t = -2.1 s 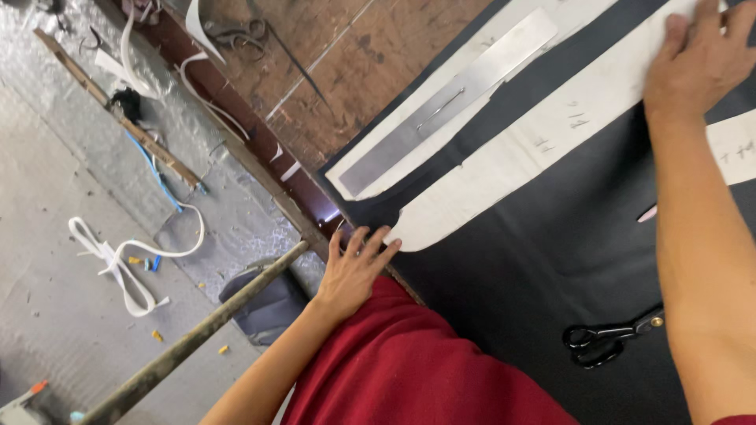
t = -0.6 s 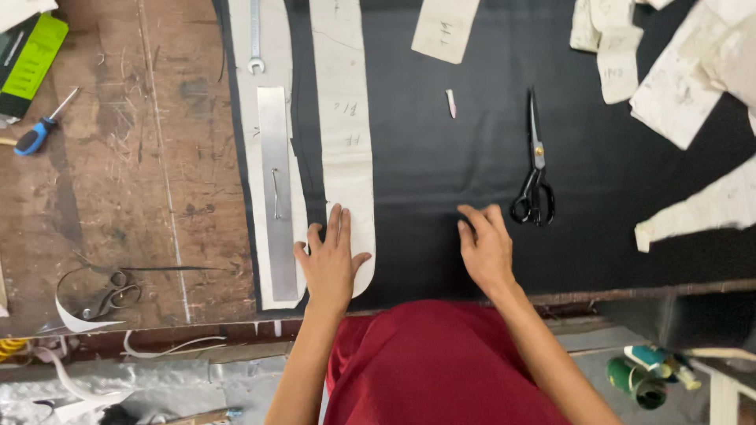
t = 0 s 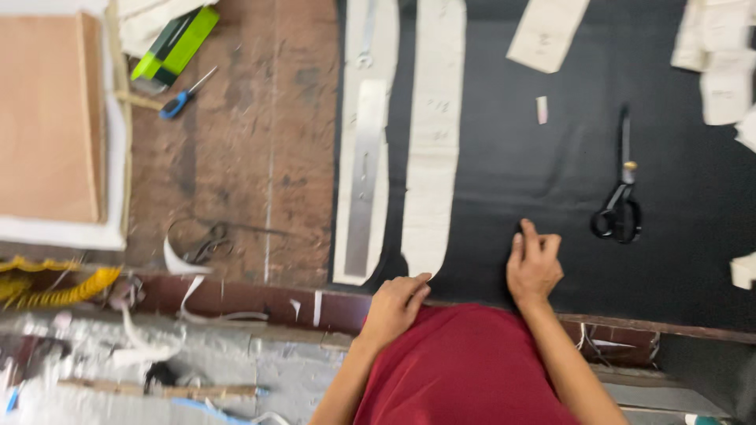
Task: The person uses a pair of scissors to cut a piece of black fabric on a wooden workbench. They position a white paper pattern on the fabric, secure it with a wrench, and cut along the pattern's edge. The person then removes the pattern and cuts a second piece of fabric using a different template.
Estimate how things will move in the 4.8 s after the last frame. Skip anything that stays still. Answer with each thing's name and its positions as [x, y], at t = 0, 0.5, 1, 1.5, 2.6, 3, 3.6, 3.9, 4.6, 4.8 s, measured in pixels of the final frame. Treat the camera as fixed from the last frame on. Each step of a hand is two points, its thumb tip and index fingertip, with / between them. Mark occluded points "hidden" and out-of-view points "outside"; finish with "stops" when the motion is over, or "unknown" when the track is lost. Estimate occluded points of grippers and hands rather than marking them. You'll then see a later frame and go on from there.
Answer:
large black tailor's scissors: [627, 177] [627, 177] [631, 176] [419, 91] [233, 18] outside outside outside outside outside
long straight white pattern strip: [435, 132] [364, 89] stops
left hand: [426, 289]/[428, 273] [359, 362]/[362, 354] [279, 295]/[277, 284] [248, 78]/[250, 54] outside outside outside outside stops
right hand: [518, 236]/[525, 220] [633, 240]/[658, 229] [613, 227]/[638, 219] [450, 152]/[436, 151] [207, 57]/[209, 64] [183, 24]/[193, 32] [180, 14]/[190, 22] [212, 48]/[217, 53] [243, 46]/[251, 60] [240, 45]/[252, 63]

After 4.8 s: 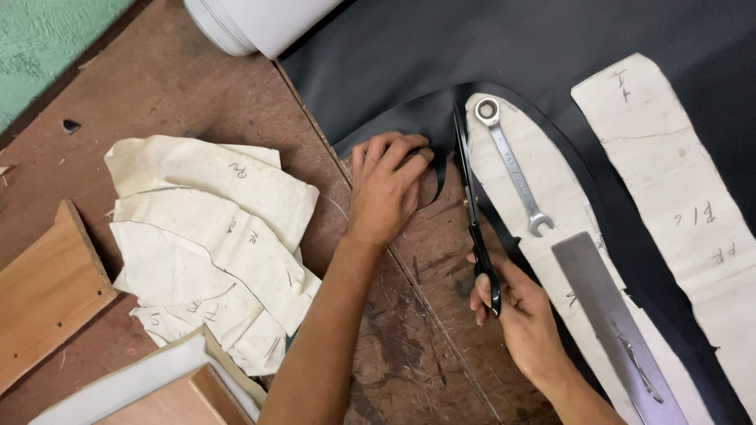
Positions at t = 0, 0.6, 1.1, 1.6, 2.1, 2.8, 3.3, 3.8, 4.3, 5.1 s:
large black tailor's scissors: [471, 213] [500, 238] [514, 216] [507, 201] [523, 237] [686, 203] [679, 135] [674, 77] [662, 53] [679, 51]
black fabric scrap with tapered tail: [419, 119] [435, 118] [454, 130] [451, 141] [457, 157] stops
left hand: [417, 171]/[429, 153] [409, 165]/[412, 148] [416, 166]/[425, 152] [421, 179]/[429, 164] [386, 182]/[391, 165] [521, 144]/[504, 103] [525, 153]/[506, 112] [530, 157]/[510, 118] stops
right hand: [479, 276]/[468, 263] [525, 314]/[508, 290] [549, 275]/[518, 267] [535, 261]/[507, 253] [568, 302]/[532, 290] outside/[732, 251] outside/[738, 167] outside/[751, 85] outside outside

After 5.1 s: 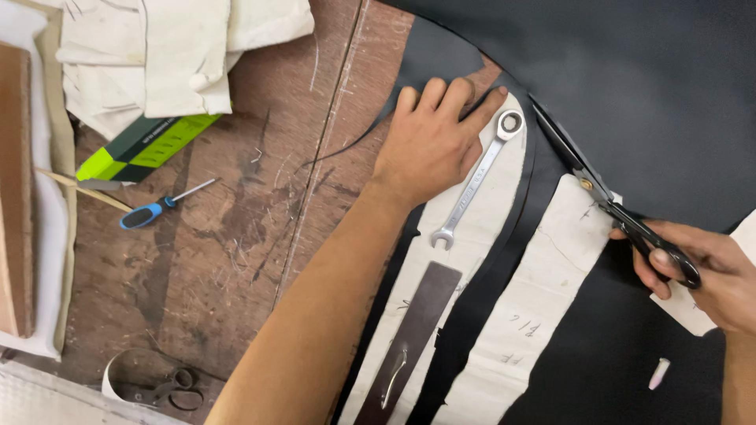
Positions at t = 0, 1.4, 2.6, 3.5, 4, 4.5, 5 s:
large black tailor's scissors: [600, 194] [611, 155] [570, 325] [437, 356] [254, 88] outside outside
left hand: [474, 133]/[503, 90] [475, 137]/[502, 94] [380, 142]/[386, 112] [310, 118]/[323, 96] outside outside outside
right hand: [647, 248]/[619, 236] [679, 220]/[652, 204] [539, 373]/[536, 353] [412, 407]/[398, 363] [209, 137]/[194, 104] outside outside

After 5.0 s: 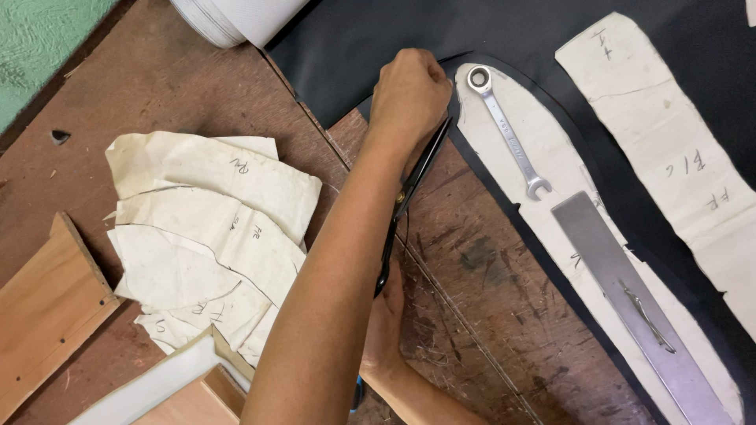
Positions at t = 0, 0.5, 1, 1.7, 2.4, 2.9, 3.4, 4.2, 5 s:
large black tailor's scissors: [400, 203] [405, 199] [436, 197] [464, 195] [456, 174] [454, 162] [537, 279] outside outside
thin black fabric strip: [451, 80] [450, 80] [450, 80] [450, 80] [431, 82] [418, 73] [429, 75] stops
left hand: [440, 84]/[443, 83] [431, 79]/[435, 82] [432, 99]/[433, 100] [431, 94]/[431, 95] [440, 99]/[428, 105] [424, 103]/[422, 104] [482, 175]/[480, 137] [658, 280]/[608, 232] [751, 390]/[727, 391]
right hand: [360, 264]/[345, 251] [374, 261]/[355, 255] [441, 260]/[413, 249] [484, 254]/[459, 246] [473, 239]/[452, 231] [466, 231]/[449, 220] [570, 347]/[555, 324] outside outside

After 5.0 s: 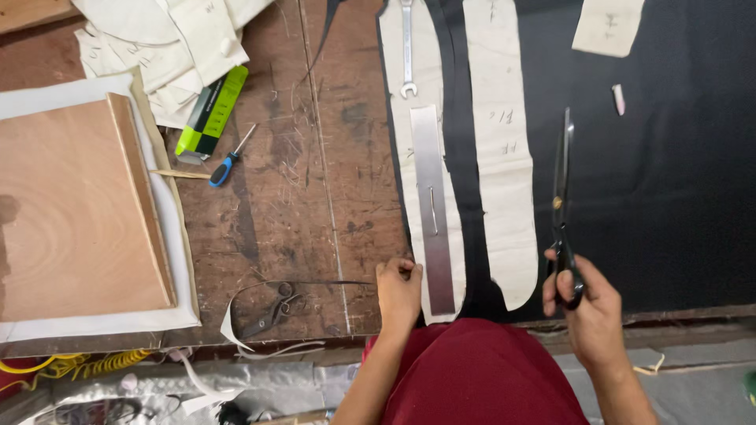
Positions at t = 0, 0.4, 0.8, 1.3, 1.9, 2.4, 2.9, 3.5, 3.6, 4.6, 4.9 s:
large black tailor's scissors: [559, 213] [535, 220] [538, 217] [488, 137] [469, 101] [468, 100] [473, 97] [480, 86] [482, 85] [503, 74] [499, 65]
long curved white pattern strip: [423, 149] [422, 152] [413, 189] [417, 194] stops
flat metal bar with handle: [432, 210] [432, 213] [422, 248] stops
silver wrench: [408, 45] [407, 45] [403, 82] stops
long curved black fabric piece: [454, 149] [450, 150] [440, 188] [447, 191] stops
left hand: [420, 264]/[411, 264] [414, 263]/[408, 268] [397, 291]/[387, 294] [385, 97]/[393, 65] [397, 63]/[409, 35] [397, 65]/[406, 38] stops
right hand: [562, 269]/[547, 255] [543, 275]/[528, 260] [544, 268]/[531, 257] [506, 182]/[493, 180] [496, 157]/[487, 161] [499, 153]/[494, 159] [506, 149]/[502, 153] [522, 131]/[516, 134] [526, 128]/[519, 131] [570, 96]/[552, 92] [575, 75]/[552, 75]

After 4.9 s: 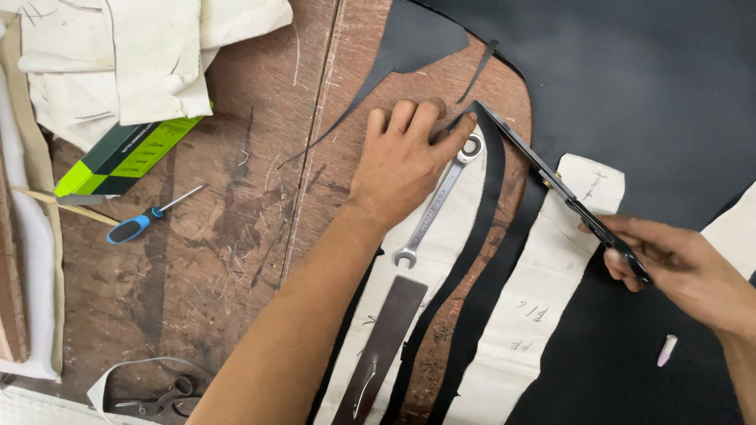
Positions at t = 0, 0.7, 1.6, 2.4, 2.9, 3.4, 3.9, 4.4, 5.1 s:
large black tailor's scissors: [560, 189] [654, 216] outside stops
long curved white pattern strip: [387, 326] [387, 326] [387, 326] [387, 326] [404, 332] [422, 328] [399, 337] stops
flat metal bar with handle: [369, 380] [369, 380] [369, 380] [399, 400] [547, 364] [616, 366] [640, 408] [549, 312] [566, 295]
silver wrench: [438, 202] [438, 202] [438, 202] [438, 202] [460, 260] [500, 233] [443, 215] stops
left hand: [436, 144]/[470, 115] [428, 131]/[467, 100] [410, 211]/[429, 186] [431, 236]/[445, 207] [424, 368]/[423, 350] [408, 384]/[405, 365] [467, 406]/[484, 372] [464, 409]/[469, 368] [440, 414]/[457, 389]
right hand: [628, 255]/[604, 227] [645, 300]/[636, 272] [380, 407]/[409, 393] [396, 397]/[401, 397] [527, 359]/[531, 367] [587, 351]/[585, 361] [605, 389]/[602, 395] [539, 301]/[538, 317] [554, 284]/[559, 298]

